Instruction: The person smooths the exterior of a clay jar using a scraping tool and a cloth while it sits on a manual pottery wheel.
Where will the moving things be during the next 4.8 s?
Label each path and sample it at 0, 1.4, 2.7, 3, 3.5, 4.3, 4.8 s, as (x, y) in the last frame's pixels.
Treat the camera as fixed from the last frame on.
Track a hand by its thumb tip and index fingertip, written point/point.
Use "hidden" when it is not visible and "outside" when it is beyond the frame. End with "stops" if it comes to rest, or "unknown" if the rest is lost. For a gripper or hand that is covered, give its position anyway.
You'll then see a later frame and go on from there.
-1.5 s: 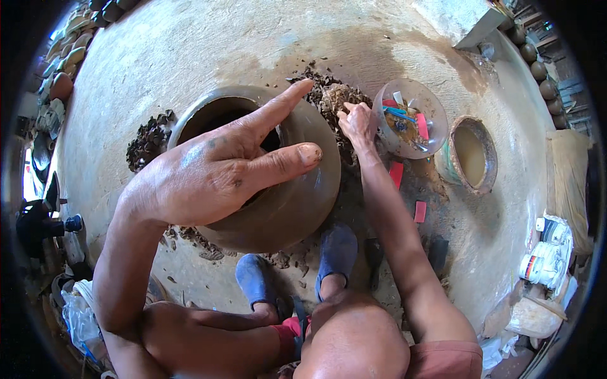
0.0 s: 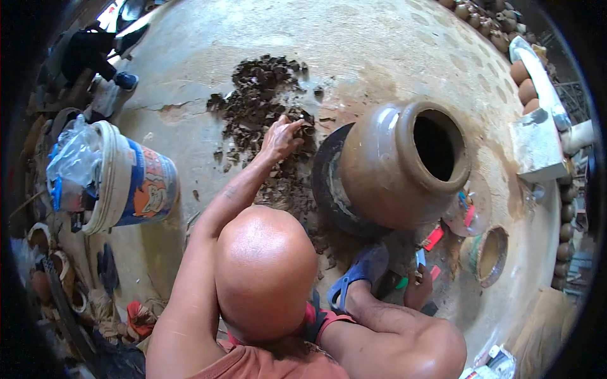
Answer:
small piece of clay: hidden (272, 125) (225, 61) (254, 90) (290, 127) (324, 118) (296, 129)
left hand: (299, 132)/(299, 119) (279, 123)/(282, 123) (203, 65)/(226, 60) (230, 100)/(254, 93) (295, 156)/(297, 106) (279, 122)/(278, 70) (287, 135)/(295, 118)
right hand: (412, 271)/(422, 264) (480, 327)/(490, 325) (225, 146)/(240, 84) (263, 125)/(274, 91) (305, 131)/(306, 121) (328, 127)/(332, 113) (309, 142)/(312, 126)

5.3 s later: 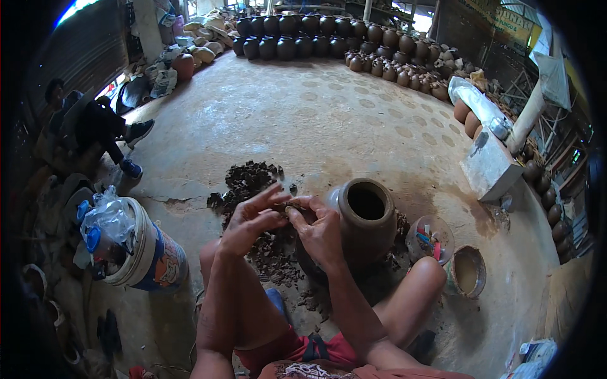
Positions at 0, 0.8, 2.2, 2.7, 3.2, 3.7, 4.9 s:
black pottery wheel: (337, 258) (337, 258) (337, 258) (337, 258) (324, 264) stops
small piece of clay: (288, 207) (281, 204) (360, 257) (362, 244) (350, 236) (376, 246) (387, 230)
left hand: (276, 210)/(278, 187) (249, 202)/(243, 178) (313, 227)/(319, 221) (369, 200)/(363, 193) (382, 233)/(401, 207) (379, 236)/(399, 215) (389, 218)/(394, 192)
right hand: (291, 209)/(291, 202) (282, 209)/(285, 198) (364, 263)/(367, 257) (363, 248)/(369, 241) (355, 241)/(359, 237) (360, 240)/(376, 247) (370, 238)/(385, 235)

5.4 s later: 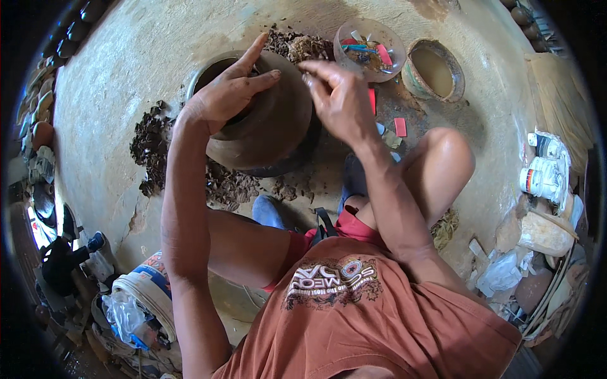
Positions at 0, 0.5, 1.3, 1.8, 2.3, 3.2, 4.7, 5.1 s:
brown clay jar: (251, 110) (256, 110) (254, 106) (261, 104) (261, 104) (261, 104) (260, 100) (254, 103)
black pottery wheel: (275, 152) (272, 155) (285, 133) (276, 142) (276, 142) (276, 142) (271, 140) (270, 143)
small piece of clay: (305, 75) hidden hidden (257, 43) (287, 2) (361, 6) (264, 52) (251, 55)
left hand: (279, 78)/(268, 46) (274, 53)/(245, 36) (259, 60)/(242, 37) (242, 2)/outside outside (126, 122)/(121, 116) (252, 57)/(215, 47) (249, 60)/(205, 51)
right hand: (311, 79)/(306, 68) (283, 140)/(279, 114) (269, 166)/(261, 144) (259, 76)/(253, 36) (300, 9)/outside (371, 14)/(367, 2) (273, 54)/(264, 45) (257, 57)/(248, 53)

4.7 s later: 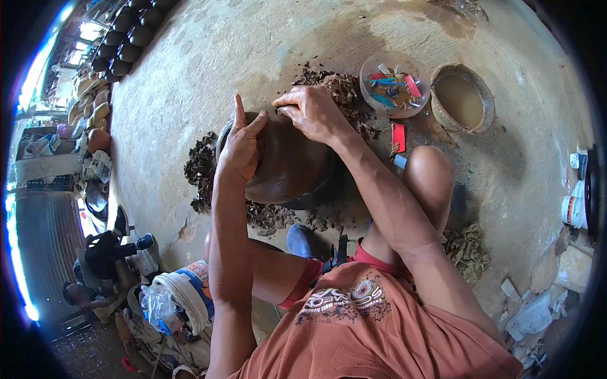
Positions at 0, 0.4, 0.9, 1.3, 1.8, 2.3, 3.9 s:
left hand: (265, 114)/(240, 101) (264, 117)/(232, 105) (265, 116)/(236, 104) (269, 116)/(238, 102) (269, 119)/(237, 102) (273, 129)/(251, 100) (286, 135)/(262, 100)
right hand: (284, 109)/(276, 101) (272, 111)/(265, 108) (292, 118)/(277, 112) (295, 131)/(292, 130) (298, 128)/(306, 122) (294, 146)/(301, 131) (292, 120)/(290, 111)

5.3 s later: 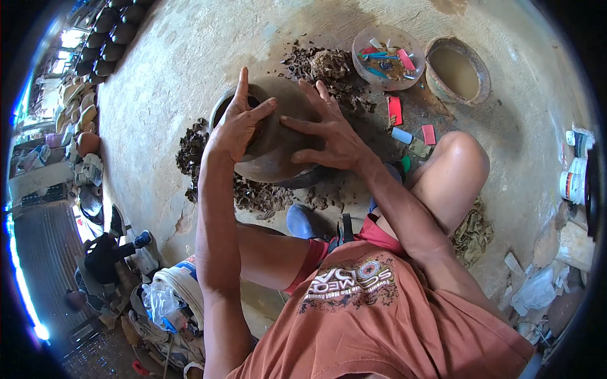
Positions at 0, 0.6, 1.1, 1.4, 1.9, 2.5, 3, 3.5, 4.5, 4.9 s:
left hand: (274, 98)/(244, 74) (275, 102)/(242, 75) (281, 114)/(260, 72) (280, 108)/(255, 71) (280, 108)/(256, 70) (278, 102)/(245, 76) (283, 102)/(252, 74) (279, 98)/(253, 74) (278, 106)/(252, 73) (278, 115)/(259, 75)
right hand: (295, 163)/(284, 125) (296, 168)/(285, 130) (292, 172)/(282, 136) (286, 180)/(276, 147) (285, 163)/(283, 124) (291, 173)/(281, 142) (297, 148)/(292, 115) (298, 145)/(294, 112) (298, 149)/(293, 118) (297, 153)/(293, 117)

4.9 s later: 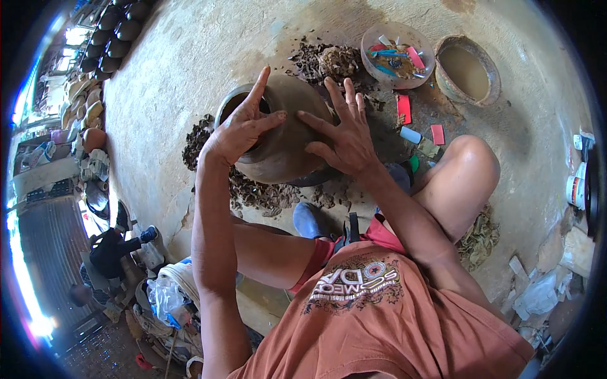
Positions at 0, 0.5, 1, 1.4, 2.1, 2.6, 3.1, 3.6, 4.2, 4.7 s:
black pottery wheel: (308, 166) (307, 166) (309, 166) (307, 167) (306, 170) (299, 171) (291, 175) stops
left hand: (285, 114)/(265, 72) (285, 116)/(262, 78) (284, 111)/(265, 72) (285, 108)/(263, 73) (289, 114)/(270, 69) (289, 110)/(268, 69) (293, 103)/(265, 65) (295, 115)/(273, 71) (297, 102)/(274, 62) (293, 89)/(274, 58)
right hand: (304, 152)/(300, 116) (299, 158)/(291, 130) (296, 133)/(289, 107) (299, 132)/(288, 107) (299, 159)/(294, 113) (299, 192)/(286, 148) (298, 193)/(286, 153) (299, 164)/(295, 119) (332, 130)/(332, 111) unknown

